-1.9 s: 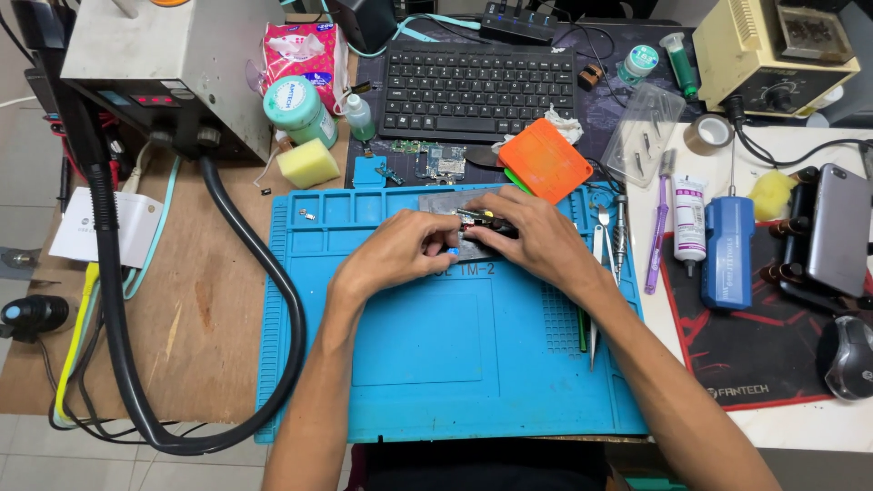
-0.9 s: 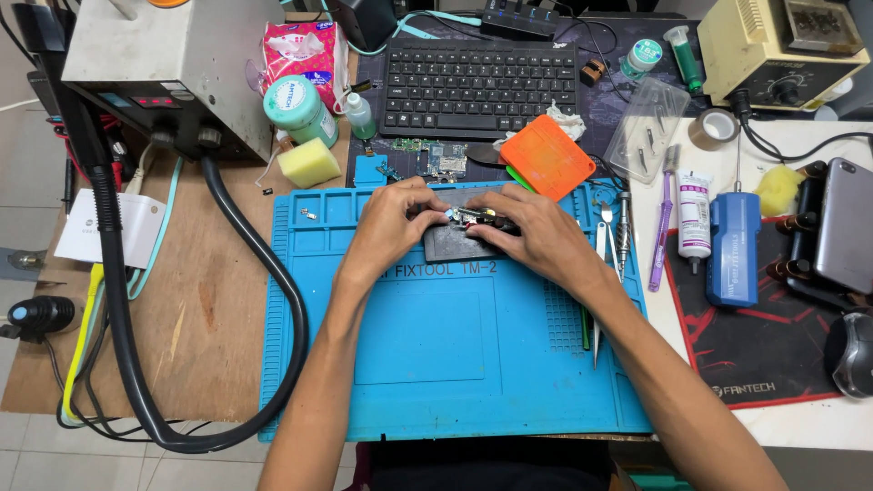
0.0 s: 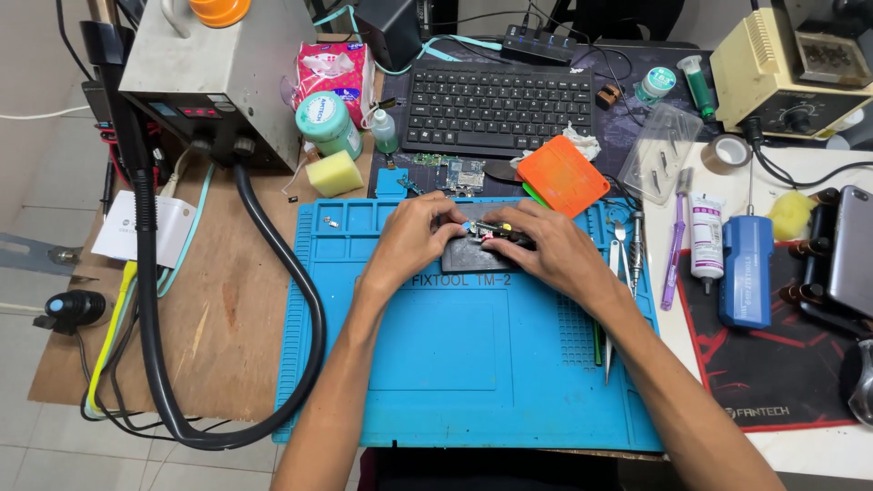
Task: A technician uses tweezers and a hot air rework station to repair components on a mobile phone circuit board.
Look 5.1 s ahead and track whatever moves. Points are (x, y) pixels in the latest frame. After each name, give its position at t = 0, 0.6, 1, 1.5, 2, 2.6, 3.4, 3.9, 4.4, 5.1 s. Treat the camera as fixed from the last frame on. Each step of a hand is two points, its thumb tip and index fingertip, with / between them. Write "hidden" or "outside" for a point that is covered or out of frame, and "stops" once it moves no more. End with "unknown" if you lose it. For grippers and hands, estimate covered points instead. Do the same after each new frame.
black metal tweezers: (507, 232) (525, 227) (522, 230) (542, 209) (592, 178) (600, 181) (591, 188) (653, 163) (656, 169) (605, 174)
dark gray magnetic board holder: (482, 245) (496, 240) stops
orange square silicone pad: (562, 176) (562, 176) (562, 176) (562, 176) (562, 176) (562, 176) (566, 176) (631, 144) (645, 155) (651, 155)
left hand: (460, 225)/(465, 223) (475, 241)/(479, 225) (474, 237)/(479, 225) (470, 231)/(477, 225) (494, 274)/(507, 212) (518, 265)/(483, 198) (518, 232)/(478, 196) (513, 226)/(484, 197) (521, 235)/(501, 214) (512, 225)/(498, 221)
right hand: (488, 241)/(481, 217) (513, 241)/(508, 219) (509, 241)/(506, 223) (526, 215)/(524, 206) (586, 169)/(571, 163) (592, 168)/(579, 161) (544, 213)/(592, 167) (606, 161)/(658, 137) (620, 173)/(667, 154) (579, 173)/(594, 155)

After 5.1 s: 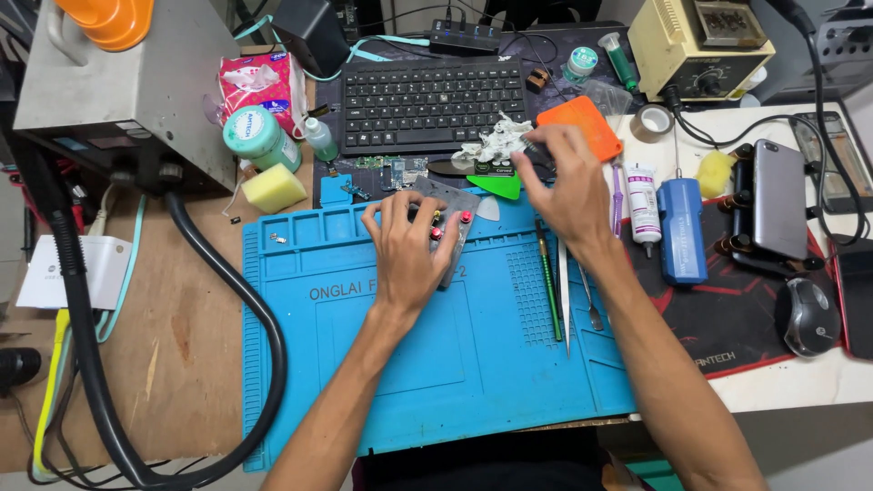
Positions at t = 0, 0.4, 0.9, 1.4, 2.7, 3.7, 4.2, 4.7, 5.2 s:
black metal tweezers: (539, 154) (544, 160) (524, 168) hidden (608, 144) (600, 138) (604, 133) (619, 136) (619, 128)
purple toothbrush: (617, 198) (617, 198) (617, 198) (617, 198) (601, 244) (596, 230) (595, 231) (598, 200) (598, 200)
left hand: (457, 216)/(443, 214) (458, 217)/(446, 216) (460, 218)/(452, 218) (463, 219)/(457, 220) (465, 221)/(462, 224) (466, 221)/(462, 225) (395, 194)/(411, 189) (438, 221)/(460, 223) (445, 225)/(466, 230)
right hand: (514, 156)/(526, 137) (526, 166)/(523, 146) (515, 172)/(507, 156) (588, 125)/(595, 130) (578, 151)/(621, 137) (572, 145)/(625, 110) (578, 131)/(607, 114) (602, 132)/(609, 146) (587, 139)/(623, 127)

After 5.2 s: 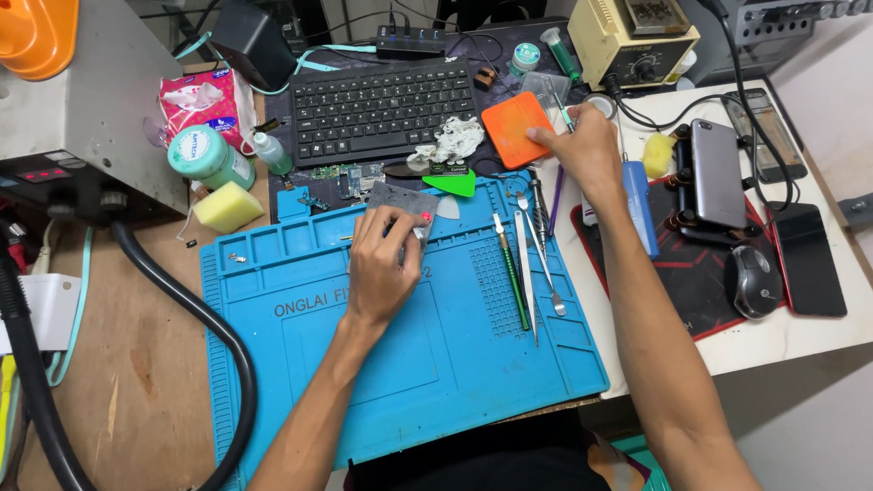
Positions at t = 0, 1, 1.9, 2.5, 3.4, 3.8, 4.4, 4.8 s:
black metal tweezers: (566, 117) (600, 75) (542, 83) (271, 213) (335, 177) (360, 176) (420, 201) (450, 199)
dark gray magnetic board holder: (404, 225) (398, 230) (392, 243) stops
orange square silicone pad: (520, 130) (547, 86) (516, 135) stops
yellow sponge block: (228, 207) (228, 207) (228, 207) (255, 233) (305, 186) (316, 186) stops
small brown bottle with white tip: (198, 190) (198, 190) (198, 190) (191, 195) (202, 193) (179, 203) (368, 193) (418, 178)
left hand: (405, 227)/(426, 230) (400, 233)/(418, 226) (300, 213)/(262, 188) (202, 213)/(205, 209) (225, 215)/(226, 207) (179, 224)/(159, 217) (392, 206)/(373, 189) (365, 197)/(383, 195)
right hand: (537, 131)/(570, 116) (567, 84)/(583, 85) (519, 106)/(548, 82) (276, 238)/(253, 214) (332, 189)/(321, 181) (345, 186)/(338, 178) (389, 217)/(374, 184) (418, 204)/(424, 180)

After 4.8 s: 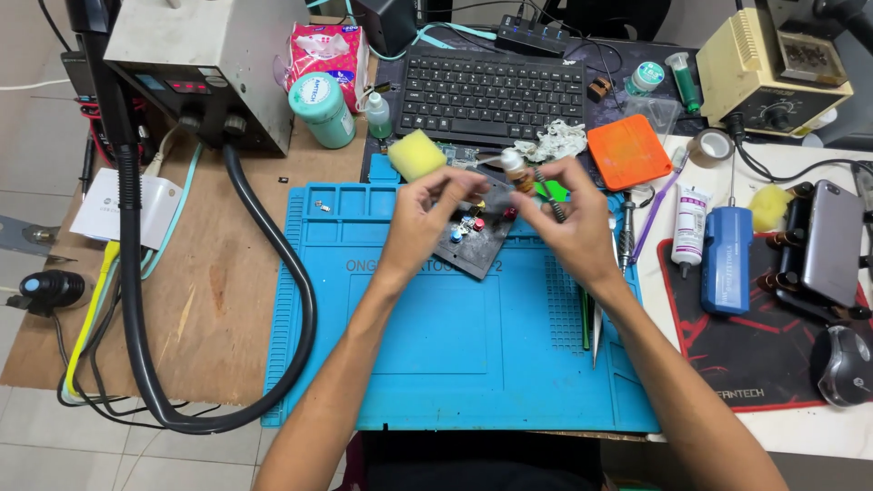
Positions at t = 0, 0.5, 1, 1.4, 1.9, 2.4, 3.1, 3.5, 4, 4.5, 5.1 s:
black metal tweezers: (551, 199) (593, 175) (576, 183) (552, 204) (538, 214) (535, 215) (535, 215) (537, 213) (540, 212) (553, 210) (531, 205)
small brown bottle with white tip: (518, 172) (554, 160) (532, 177) (522, 201) (507, 210) (509, 211) (509, 213) (508, 209) (511, 206) (517, 195) (482, 193)
left hand: (476, 176)/(490, 180) (492, 220)/(468, 189) (485, 222)/(476, 196) (488, 230)/(473, 185) (445, 207)/(457, 175) (450, 207)/(462, 178) (449, 205)/(460, 176) (448, 203)/(462, 176) (448, 204)/(461, 177) (489, 192)/(488, 181) (490, 199)/(480, 189)
right hand: (517, 197)/(529, 175) (546, 181)/(557, 161) (532, 191)/(540, 171) (529, 204)/(527, 188) (517, 214)/(518, 201) (512, 216)/(514, 203) (516, 216)/(516, 203) (514, 214)/(516, 200) (520, 210)/(521, 197) (522, 208)/(534, 187) (498, 206)/(496, 193)

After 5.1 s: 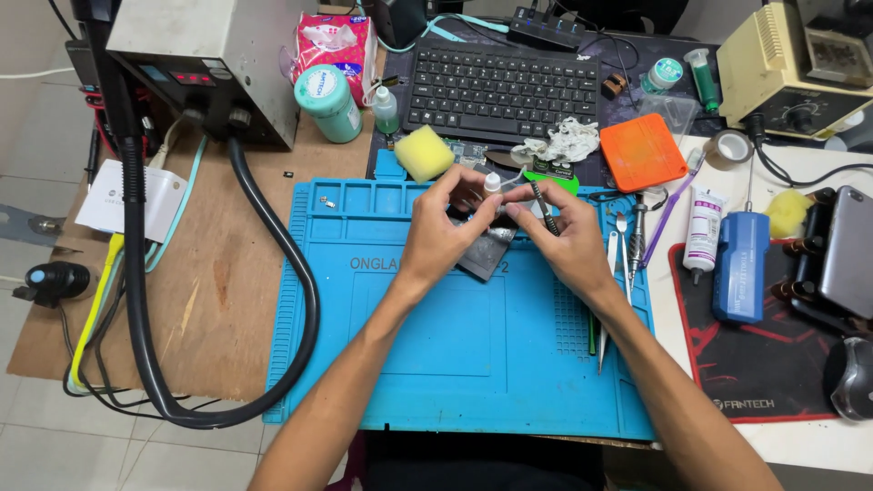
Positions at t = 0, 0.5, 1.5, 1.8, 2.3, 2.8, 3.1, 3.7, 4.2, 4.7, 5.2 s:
black metal tweezers: (543, 206) (432, 153) (384, 148) (425, 190) (468, 242) (376, 214) (353, 204) (416, 192) (583, 234) (556, 305) (665, 210)
small brown bottle with white tip: (492, 192) (395, 145) (339, 154) stops
black hot air gun with hose: (113, 82) (113, 82) (113, 82) (113, 82) (107, 69) outside outside outside (206, 167) (483, 187) (508, 157)
tiny silver metal component: (329, 203) (329, 203) (329, 203) (329, 203) (329, 203) (329, 203) (329, 203) (366, 215) (510, 242) (535, 258) (534, 256)
left hand: (501, 199)/(491, 188) (399, 152)/(392, 136) (314, 163)/(302, 136) (178, 148)/(190, 134) (94, 121)/(136, 121) outside outside outside outside/(120, 105) (514, 93)/(480, 156) (527, 65)/(495, 120)
right hand: (509, 206)/(507, 193) (401, 152)/(396, 142) (369, 156)/(378, 196) (409, 197)/(404, 233) (443, 251)/(429, 245) (356, 225)/(348, 213) (337, 212)/(331, 203) (405, 204)/(407, 189) (570, 242)/(571, 231) (562, 319)/(549, 314) (640, 214)/(654, 200)

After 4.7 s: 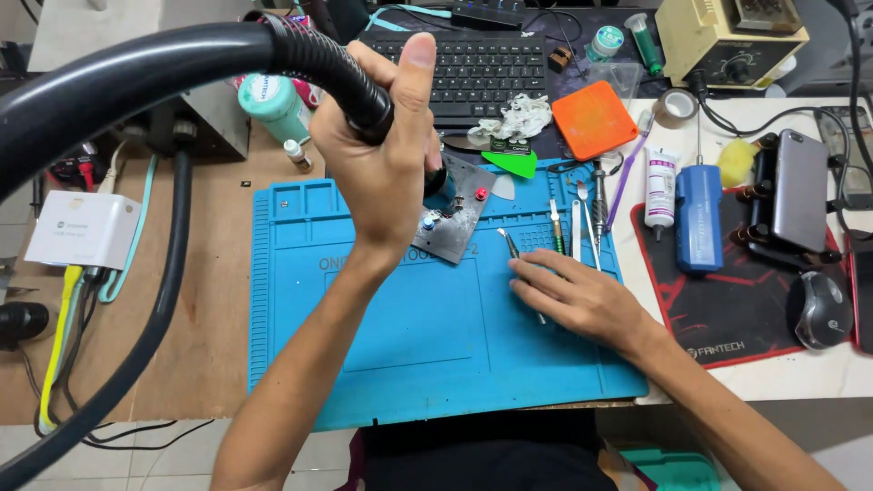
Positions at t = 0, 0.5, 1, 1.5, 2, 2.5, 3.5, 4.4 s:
black metal tweezers: (524, 274) (612, 167) (589, 176) (610, 177) (603, 195) (595, 199) (591, 192) (588, 195)
black hot air gun with hose: (406, 150) (434, 117) (377, 104) (352, 68) (392, 105) (379, 96) (377, 96) (391, 113)
left hand: (422, 52)/(405, 122) (436, 25)/(419, 88) outside/(347, 77) outside/(313, 56) (373, 22)/(370, 103) (361, 9)/(361, 94) (359, 18)/(361, 101) (400, 32)/(386, 113)
right hand: (531, 287)/(518, 283) (591, 174)/(602, 158) (577, 161)/(584, 175) (613, 160)/(580, 152) (589, 164)/(571, 182) (587, 165)/(564, 180) (581, 161)/(558, 193) (577, 163)/(555, 194)

